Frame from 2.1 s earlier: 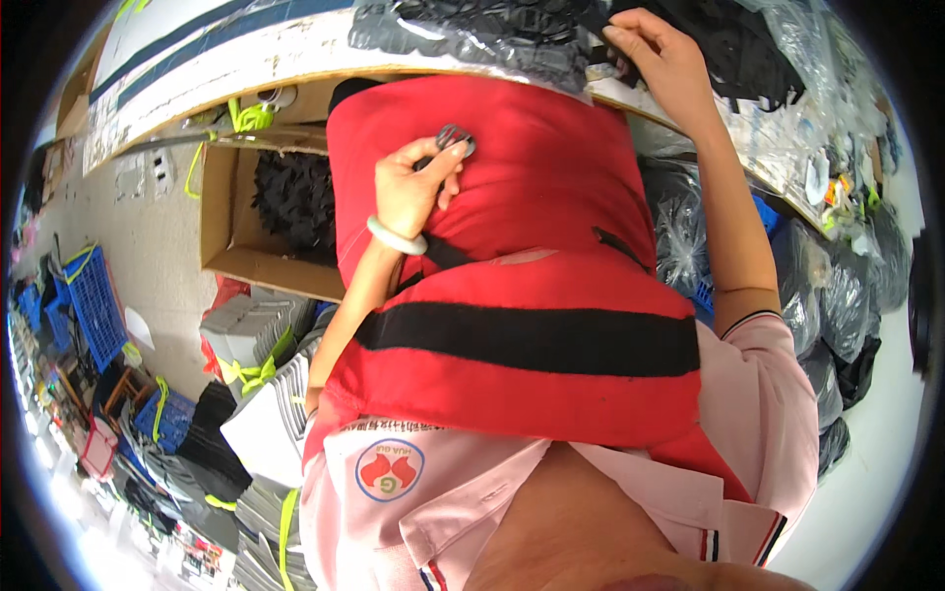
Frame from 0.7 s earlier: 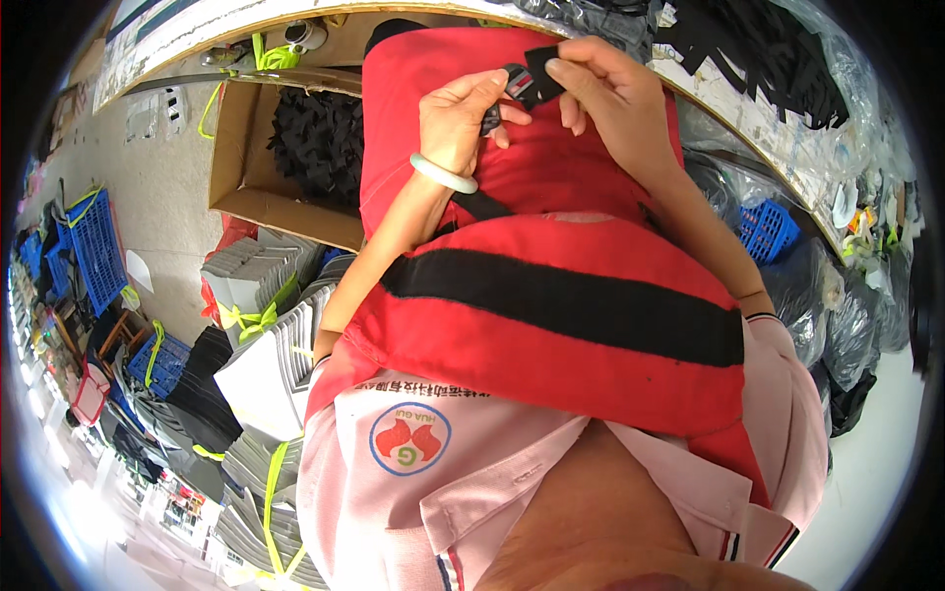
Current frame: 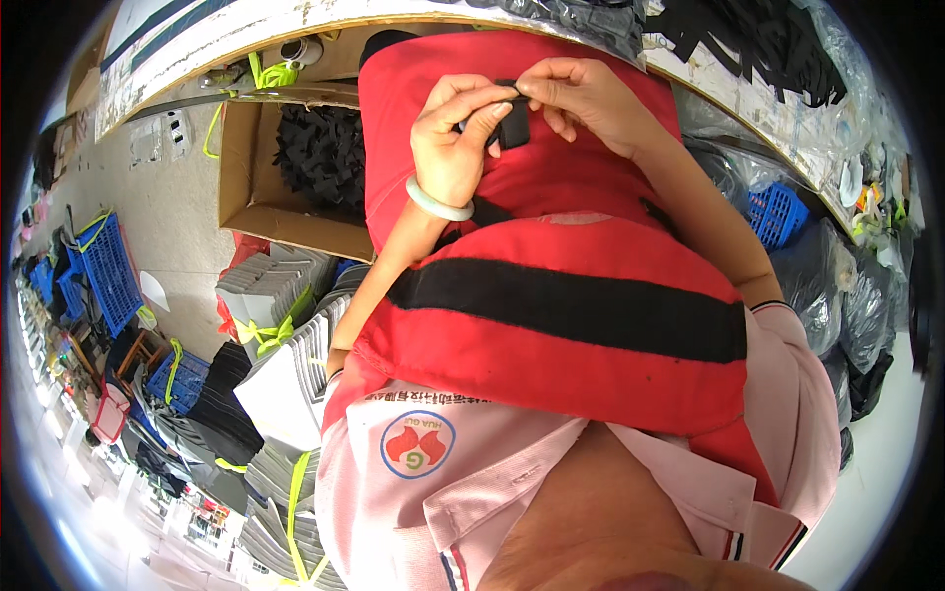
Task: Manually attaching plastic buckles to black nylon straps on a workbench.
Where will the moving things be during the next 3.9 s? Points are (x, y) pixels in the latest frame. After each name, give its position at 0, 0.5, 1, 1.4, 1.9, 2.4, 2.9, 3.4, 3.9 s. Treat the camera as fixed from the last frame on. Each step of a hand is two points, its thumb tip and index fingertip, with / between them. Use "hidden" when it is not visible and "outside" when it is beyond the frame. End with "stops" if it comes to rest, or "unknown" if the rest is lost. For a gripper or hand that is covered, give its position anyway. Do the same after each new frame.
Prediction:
black plastic buckle: hidden hidden hidden (434, 97) (461, 84) (475, 93) (485, 119) (477, 96) (479, 92)
black nylon strap: hidden hidden hidden (696, 64) (550, 138) (536, 125) (542, 152) (501, 97) (488, 103)
left hand: (507, 109)/(512, 95) (488, 136)/(502, 125) (289, 183)/(292, 166) (440, 99)/(457, 88) (461, 96)/(480, 92) (472, 96)/(478, 81) (487, 125)/(504, 124) (464, 89)/(477, 85) (479, 106)/(477, 86)
right hand: (528, 89)/(518, 97) (508, 89)/(504, 70) (679, 11)/(691, 2) outside (498, 97)/(496, 121) (502, 72)/(489, 88) (498, 114)/(487, 123) (508, 82)/(498, 83) (505, 81)/(497, 85)

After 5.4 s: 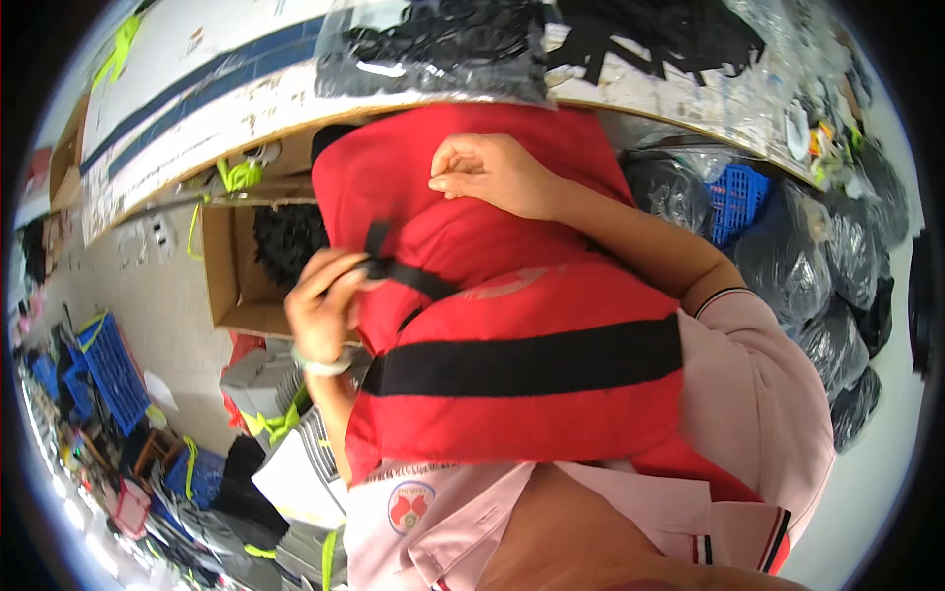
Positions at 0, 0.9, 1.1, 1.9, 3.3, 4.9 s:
black plastic buckle: hidden (414, 203) (412, 183) (408, 182) (426, 200) hidden
black nylon strap: hidden (438, 200) (437, 179) (431, 205) (421, 192) hidden
left hand: (359, 275)/(363, 261) (404, 178)/(425, 180) (409, 187)/(427, 191) (411, 189)/(408, 175) (425, 216)/(421, 203) outside
right hand: (441, 186)/(441, 183) (454, 208)/(435, 193) (437, 192)/(425, 184) (420, 160)/(411, 167) (426, 171)/(423, 172) (469, 194)/(462, 190)

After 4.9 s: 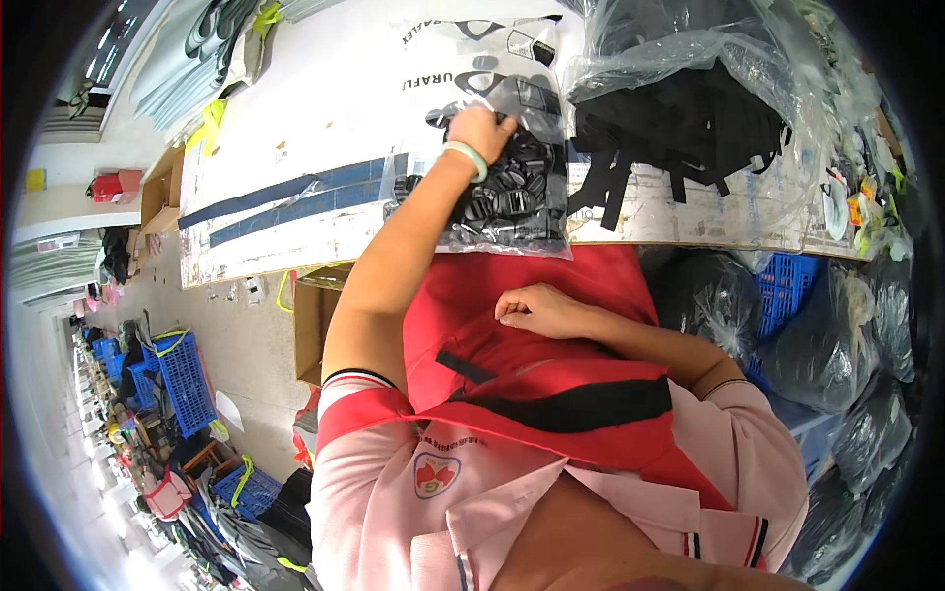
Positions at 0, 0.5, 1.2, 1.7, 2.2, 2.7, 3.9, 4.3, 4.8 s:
handful of black plastic buckles: (499, 127) (456, 232) (496, 337) (487, 331) (485, 322) (492, 331) (481, 301) (479, 324) (480, 319)
black plastic buckle: hidden hidden (514, 281) (484, 283) (495, 272) (514, 288) (502, 278) (497, 280) (491, 283)
black nylon strap: hidden hidden hidden hidden hidden hidden (549, 306) (528, 306) (511, 306)
left hand: (516, 116)/(504, 104) (478, 177)/(488, 203) (478, 289)/(515, 303) (492, 295)/(501, 287) (487, 281)/(496, 281) (510, 295)/(514, 301) (506, 288)/(501, 281) (482, 281)/(495, 278) (483, 285)/(486, 276)
right hand: (508, 322)/(503, 317) (515, 231)/(506, 223) (520, 267)/(520, 271) (504, 283)/(500, 284) (579, 231)/(578, 224) (628, 223)/(625, 211) (522, 278)/(522, 286) (507, 285)/(502, 280) (504, 297)/(516, 302)

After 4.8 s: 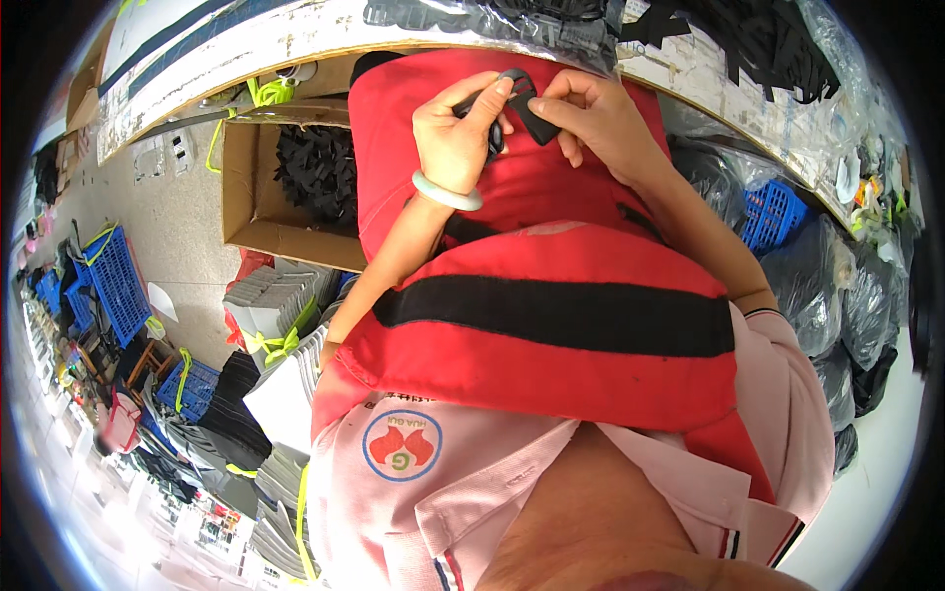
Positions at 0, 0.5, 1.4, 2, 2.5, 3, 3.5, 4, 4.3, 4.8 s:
handful of black plastic buckles: (489, 130) (467, 144) (297, 216) (433, 156) (454, 168) (474, 145) (448, 127) (465, 134) (450, 156) (465, 149)
black plastic buckle: (515, 84) (508, 115) hidden hidden hidden hidden hidden hidden hidden hidden
black nylon strap: (537, 118) (508, 132) hidden hidden hidden hidden hidden hidden hidden hidden
black plastic buckle: hidden hidden hidden (479, 133) (469, 117) (486, 76) (483, 83) (488, 91) stops
black nylon strap: hidden hidden hidden hidden (660, 2) (554, 119) (543, 125) (521, 117) (525, 134) (510, 122)
left hand: (505, 85)/(506, 78) (507, 125)/(509, 115) (320, 195)/(292, 166) (470, 148)/(472, 118) (474, 119)/(486, 118) (487, 92)/(499, 99) (487, 102)/(483, 82) (493, 108)/(488, 95) (453, 101)/(472, 96) (477, 99)/(480, 97)
right hand: (535, 103)/(545, 115) (526, 105)/(519, 120) (458, 146)/(446, 140) (489, 109)/(474, 122) (658, 1)/outside (537, 92)/(529, 93) (522, 86)/(515, 102) (516, 80)/(507, 87) (501, 94)/(491, 91) (509, 108)/(513, 112)

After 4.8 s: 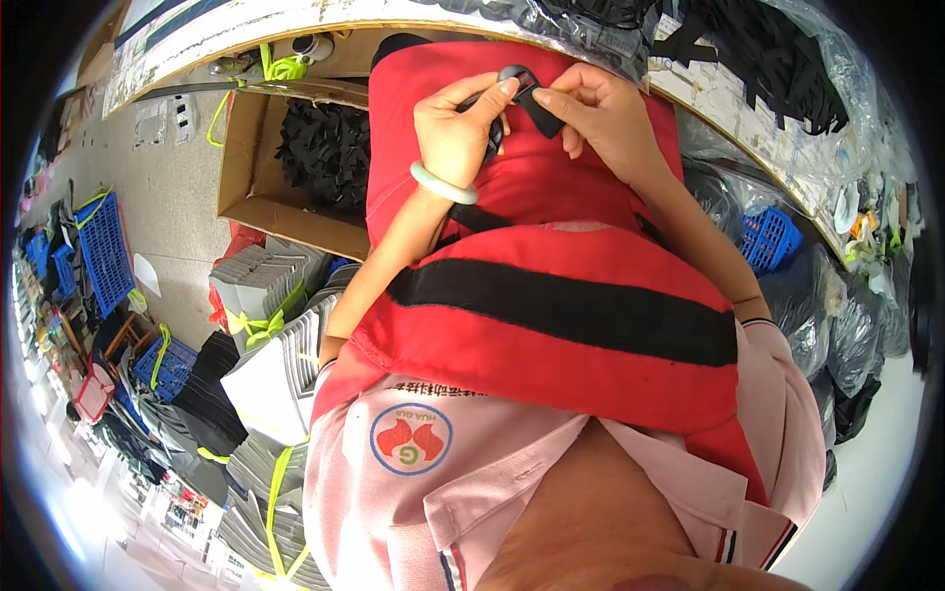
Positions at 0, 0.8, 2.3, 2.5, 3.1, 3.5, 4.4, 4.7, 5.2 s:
handful of black plastic buckles: (492, 133) hidden (477, 179) (458, 152) (499, 152) (502, 142) (487, 143) (493, 128) (479, 117)
black plastic buckle: (517, 81) (523, 120) hidden hidden hidden hidden hidden hidden hidden
black nylon strap: (542, 112) (526, 137) hidden hidden hidden hidden hidden hidden hidden
black plastic buckle: hidden hidden (508, 138) (477, 101) (529, 107) (533, 79) (516, 98) (514, 78) (524, 87)
black nylon strap: hidden hidden hidden hidden (799, 75) (587, 157) (562, 148) (546, 81) (538, 112)
left hand: (511, 85)/(514, 85) (519, 135)/(526, 121) (511, 152)/(512, 154) (457, 100)/(490, 111) (522, 107)/(532, 122) (528, 93)/(535, 92) (505, 96)/(520, 94) (510, 84)/(516, 80) (518, 100)/(516, 86)
right hand: (544, 97)/(545, 104) (538, 109)/(528, 110) (530, 139)/(524, 139) (671, 56)/(670, 47) (799, 66)/(805, 60) (570, 118)/(558, 115) (540, 91)/(528, 85) (567, 73)/(556, 70) (542, 99)/(547, 111)

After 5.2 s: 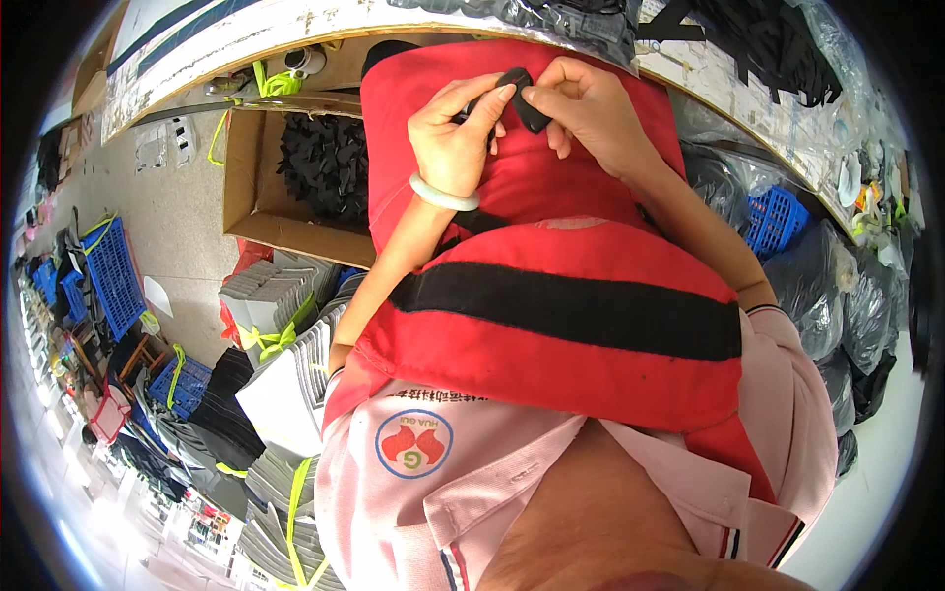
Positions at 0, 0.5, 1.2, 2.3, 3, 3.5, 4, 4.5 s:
handful of black plastic buckles: (471, 115) hidden hidden (479, 170) (496, 140) (482, 116) (487, 144) (482, 133)
black plastic buckle: (512, 81) (519, 115) hidden hidden hidden hidden hidden hidden
black nylon strap: (529, 105) (520, 128) (368, 170) hidden hidden hidden hidden hidden
black plastic buckle: hidden hidden hidden (498, 131) (523, 93) (518, 85) (517, 100) (509, 88)
black nylon strap: hidden hidden hidden hidden (665, 100) (581, 139) (549, 131) (532, 115)
left hand: (508, 95)/(504, 82) (510, 126)/(516, 112) (359, 183)/(358, 168) (496, 123)/(508, 137) (515, 97)/(526, 105) (515, 104)/(514, 90) (496, 95)/(510, 102) (503, 96)/(504, 86)
right hand: (532, 92)/(538, 103) (530, 106)/(525, 113) (448, 137)/(438, 126) (609, 67)/(600, 52) (673, 60)/(663, 59) (556, 103)/(550, 121) (530, 94)/(520, 93) (537, 115)/(555, 132)

